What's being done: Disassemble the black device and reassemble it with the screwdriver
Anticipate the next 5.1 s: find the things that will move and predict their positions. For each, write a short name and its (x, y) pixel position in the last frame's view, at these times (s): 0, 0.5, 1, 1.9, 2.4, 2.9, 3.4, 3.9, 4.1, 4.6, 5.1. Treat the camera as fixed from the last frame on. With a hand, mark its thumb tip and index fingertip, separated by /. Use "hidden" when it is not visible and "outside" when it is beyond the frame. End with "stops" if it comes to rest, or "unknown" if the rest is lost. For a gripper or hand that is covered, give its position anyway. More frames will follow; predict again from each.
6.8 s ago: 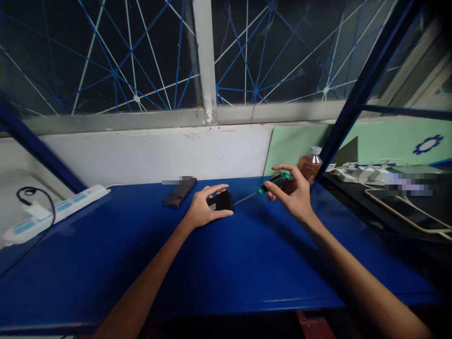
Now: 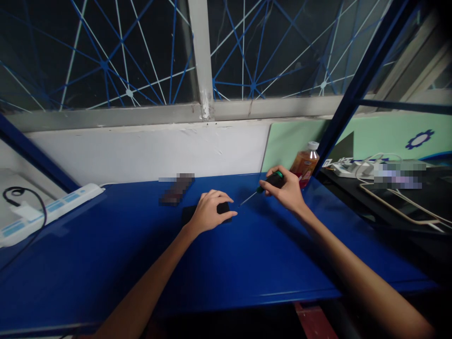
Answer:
black rectangular device: (212, 213) (212, 213) (212, 213) (214, 212) (212, 213) (213, 216) (214, 221) (218, 222) (219, 223) (220, 210) (221, 211)
green and black screwdriver: (266, 186) (265, 185) (265, 185) (269, 182) stops
left hand: (237, 213)/(235, 204) (237, 209)/(234, 210) (237, 208)/(235, 210) (223, 219)/(223, 204) (222, 202)/(214, 187) (194, 221)/(223, 203) (202, 233)/(217, 204) (223, 246)/(230, 215) (228, 245)/(229, 216) (233, 225)/(226, 202) (235, 227)/(227, 203)
right hand: (261, 183)/(268, 178) (259, 183)/(267, 178) (259, 182)/(267, 178) (263, 179)/(272, 175) (265, 178)/(274, 174) (266, 178)/(275, 174) (265, 178)/(274, 175) (268, 176)/(276, 173) (269, 175)/(278, 173) (271, 173)/(280, 171) (268, 176)/(277, 172)

